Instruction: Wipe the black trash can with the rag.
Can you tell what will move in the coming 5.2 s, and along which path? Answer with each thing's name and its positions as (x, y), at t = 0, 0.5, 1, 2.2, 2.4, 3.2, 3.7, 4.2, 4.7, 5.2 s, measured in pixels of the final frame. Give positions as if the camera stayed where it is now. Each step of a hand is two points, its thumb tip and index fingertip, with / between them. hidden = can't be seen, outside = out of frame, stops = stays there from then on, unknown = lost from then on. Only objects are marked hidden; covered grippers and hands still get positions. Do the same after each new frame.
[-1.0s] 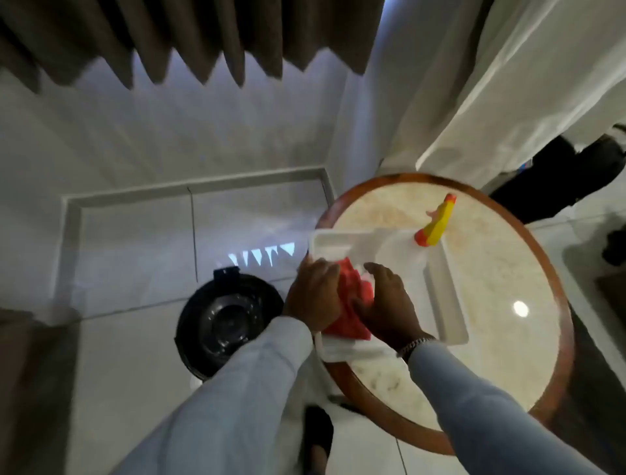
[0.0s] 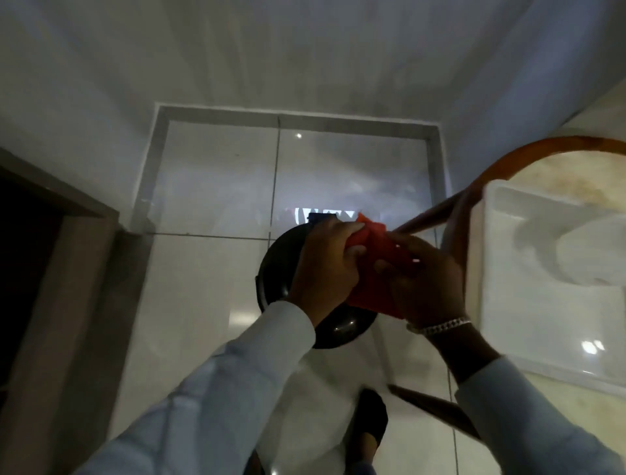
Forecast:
red rag: (377, 269) (319, 277) (321, 272) (322, 270) (337, 287) (345, 293) (336, 290) (322, 274) (321, 296) (333, 289)
left hand: (361, 243)/(363, 224) (284, 266)/(284, 245) (287, 268)/(285, 246) (288, 267)/(287, 246) (288, 266)/(288, 246) (289, 266)/(288, 246) (289, 267)/(289, 246) (291, 267)/(291, 246) (291, 265)/(290, 245) (323, 265)/(333, 256)
right hand: (376, 263)/(384, 235) (316, 275)/(332, 251) (296, 281)/(298, 259) (297, 274)/(305, 251) (318, 296)/(320, 274) (325, 290)/(342, 275) (316, 289)/(320, 270) (297, 276)/(307, 252) (298, 305)/(300, 278) (325, 273)/(333, 251)

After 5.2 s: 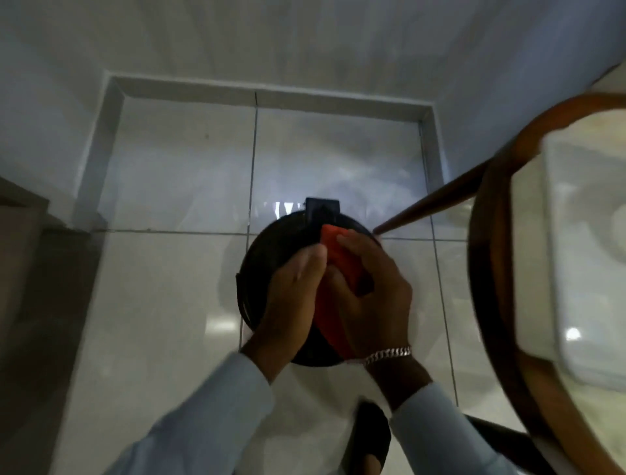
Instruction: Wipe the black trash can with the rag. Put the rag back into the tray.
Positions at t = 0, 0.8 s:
red rag: (342, 287) (600, 271)
left hand: (327, 254)/(339, 242) outside
right hand: (329, 265)/(340, 234) (613, 277)/outside

